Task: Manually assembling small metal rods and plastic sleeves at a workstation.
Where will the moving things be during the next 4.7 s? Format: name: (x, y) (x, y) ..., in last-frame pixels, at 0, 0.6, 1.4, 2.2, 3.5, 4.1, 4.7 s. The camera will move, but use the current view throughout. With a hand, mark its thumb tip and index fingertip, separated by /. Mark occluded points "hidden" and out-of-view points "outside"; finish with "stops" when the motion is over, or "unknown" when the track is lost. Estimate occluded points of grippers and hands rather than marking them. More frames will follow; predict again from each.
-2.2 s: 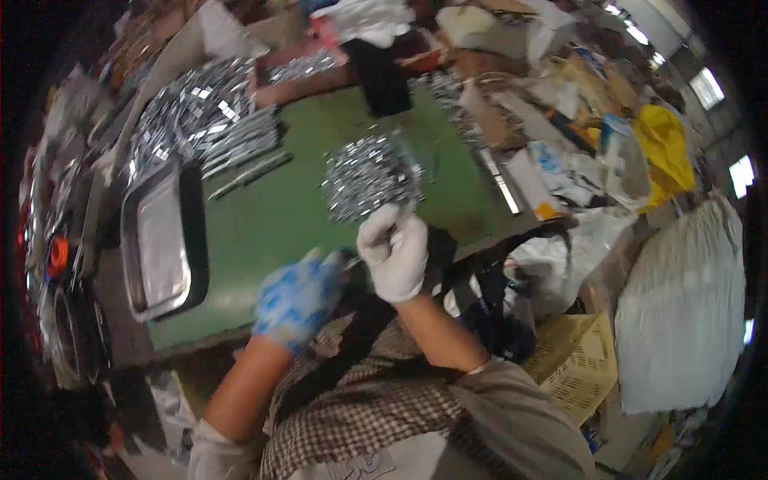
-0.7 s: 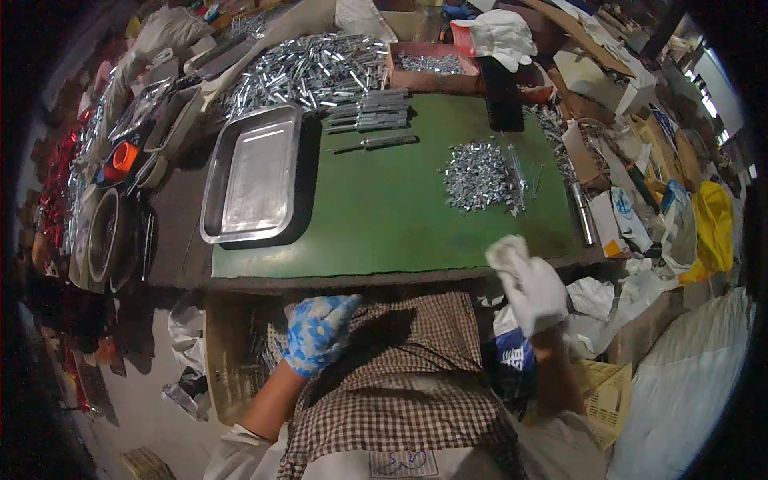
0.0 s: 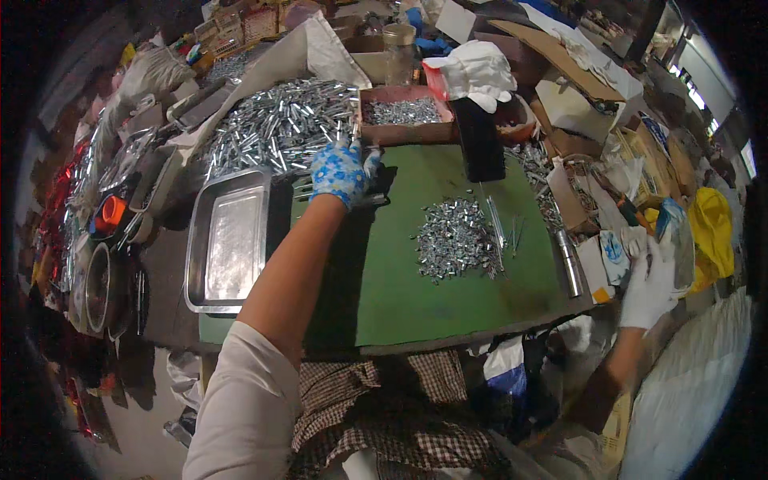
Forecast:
row of silver rods with sleeves: (314, 184) (312, 230) (328, 234) (348, 225) stops
small dark metal tool: hidden hidden hidden hidden hidden (445, 178) (452, 195)
left hand: (377, 155)/(355, 147) (383, 205)/(363, 203) (402, 214)/(379, 191) (436, 248)/(442, 212) (428, 250)/(431, 242) (399, 290)/(410, 269) (410, 257)/(424, 226)
right hand: (640, 252)/(654, 237) (458, 174)/(459, 168) (468, 210)/(467, 197) (466, 249)/(469, 228) (486, 230)/(481, 223) (453, 188)/(444, 180) (450, 213)/(447, 199)

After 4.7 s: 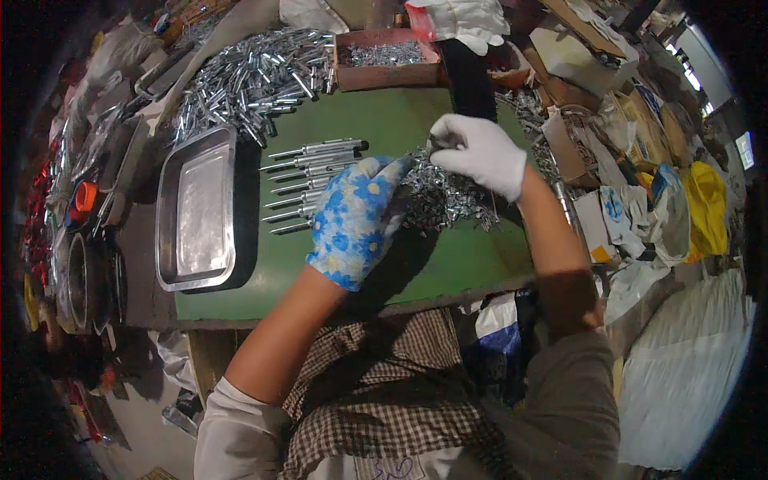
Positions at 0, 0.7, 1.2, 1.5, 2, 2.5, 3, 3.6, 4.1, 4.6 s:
silver rod with sleeve: (307, 226) (307, 226) (307, 226) (333, 217) (334, 231) (365, 264) (380, 297) (401, 281) stops
small dark metal tool: (439, 140) (457, 267) (495, 221) (467, 124) (457, 191) (439, 277) (446, 274) (487, 226) (439, 278) (444, 242)
left hand: (394, 207)/(409, 173) (420, 282)/(421, 266) (369, 234)/(370, 213) (344, 234)/(345, 210) (350, 235)/(352, 209) (352, 272)/(359, 247) (376, 305)/(395, 265) (387, 297)/(400, 267) (387, 292)/(398, 265) (388, 290)/(400, 266)
right hand: (437, 159)/(433, 144) (444, 272)/(448, 252) (479, 217)/(484, 206) (463, 128)/(465, 121) (465, 202)/(466, 193) (432, 278)/(424, 265) (425, 273)/(421, 275) (475, 226)/(482, 216) (427, 275)/(430, 265) (426, 244)/(431, 234)

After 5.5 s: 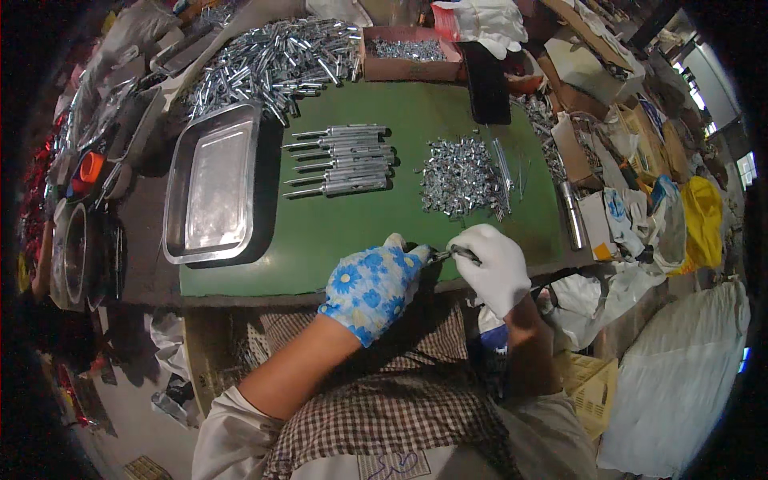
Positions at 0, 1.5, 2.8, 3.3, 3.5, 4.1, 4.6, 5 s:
silver rod with sleeve: (346, 187) (346, 187) (409, 253) (404, 270) (413, 265) (422, 257) (426, 256) (431, 256)
small dark metal tool: (467, 254) (475, 250) (459, 258) (466, 260) (478, 246) (456, 261) (456, 264) (458, 214)
left hand: (405, 275)/(416, 253) (414, 268)/(414, 256) (387, 263)/(405, 238) (394, 289)/(416, 250) (394, 285)/(413, 251) (405, 279)/(417, 255) (408, 277)/(424, 249) (405, 272)/(418, 252)
right hand: (459, 255)/(456, 245) (492, 218)/(466, 258) (449, 260)/(431, 247) (446, 259)/(439, 263) (461, 243)/(461, 235) (444, 259)/(442, 247) (446, 264)/(445, 253) (458, 216)/(459, 209)

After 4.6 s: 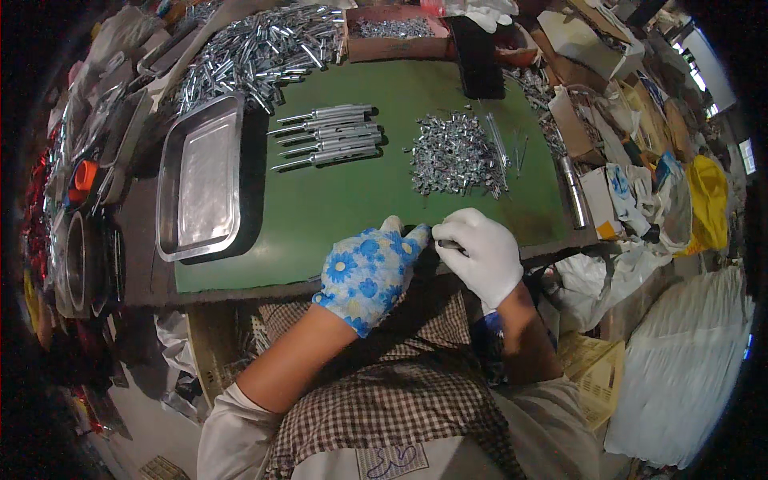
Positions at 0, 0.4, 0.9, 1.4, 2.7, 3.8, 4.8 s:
small dark metal tool: (451, 246) (452, 193) (465, 232) (452, 240) (503, 199) (476, 216) (461, 195)
left hand: (401, 261)/(417, 231) (398, 257)/(411, 235) (402, 262)/(416, 235) (404, 263)/(416, 234) (403, 257)/(421, 229) (410, 254)/(410, 236) (343, 186)/(343, 158)
right hand: (441, 246)/(439, 235) (452, 196)/(452, 189) (461, 234)/(455, 222) (450, 242)/(448, 231) (503, 189)/(474, 202) (500, 184)/(471, 222) (469, 191)/(444, 191)

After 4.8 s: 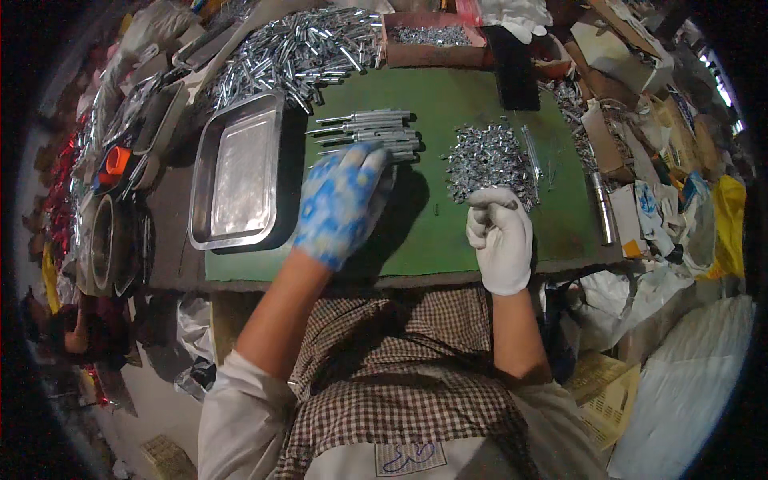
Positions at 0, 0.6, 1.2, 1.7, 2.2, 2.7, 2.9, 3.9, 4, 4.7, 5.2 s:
silver rod with sleeve: (382, 158) (432, 245) (416, 252) (417, 250) (427, 246) (459, 249) stops
small dark metal tool: (494, 205) (480, 242) (472, 246) (473, 245) (460, 217) (503, 230) (490, 192) (473, 233) (476, 232) (483, 251) (514, 222)
left hand: (379, 188)/(381, 161) (402, 255)/(421, 228) (398, 274)/(417, 234) (400, 272)/(416, 234) (404, 261)/(415, 239) (430, 269)/(443, 246) (430, 266)/(441, 245) (438, 265)/(445, 247) (436, 267)/(443, 247) (433, 268)/(451, 242) (429, 270)/(444, 247)
right hand: (501, 201)/(478, 200) (467, 245)/(448, 238) (448, 248)/(444, 239) (452, 247)/(448, 233) (447, 224)/(453, 213) (481, 226)/(486, 216) (479, 194)/(490, 189) (472, 231)/(470, 226) (473, 234)/(472, 229) (473, 253)/(478, 245) (537, 199)/(502, 230)

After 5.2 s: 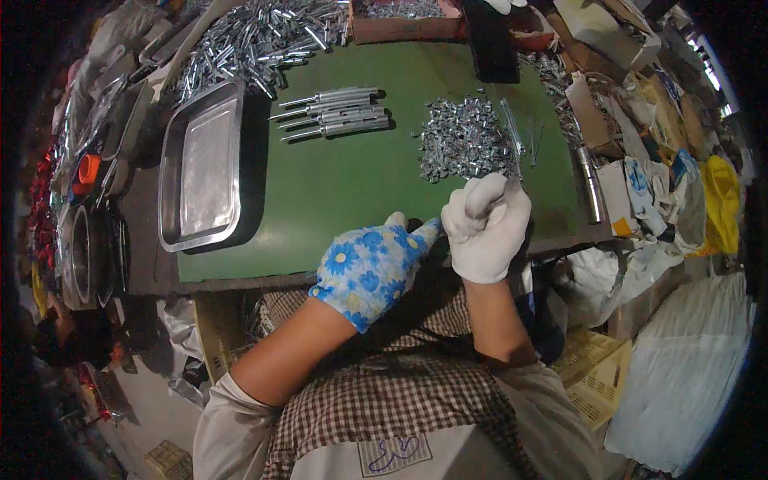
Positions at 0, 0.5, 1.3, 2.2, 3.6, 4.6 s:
silver rod with sleeve: (344, 127) (344, 127) (343, 121) (412, 239) (431, 225) (435, 226)
small dark metal tool: (496, 202) (492, 205) (491, 207) (469, 222) (464, 228) (462, 195)
left hand: (407, 255)/(422, 231) (428, 238)/(421, 224) (357, 141)/(356, 118) (386, 259)/(415, 215) (414, 245)/(426, 220) (415, 247)/(425, 220)
right hand: (521, 176)/(484, 211) (511, 175)/(480, 214) (473, 205)/(449, 195) (445, 224)/(443, 229) (451, 224)/(452, 206) (458, 198)/(458, 188)

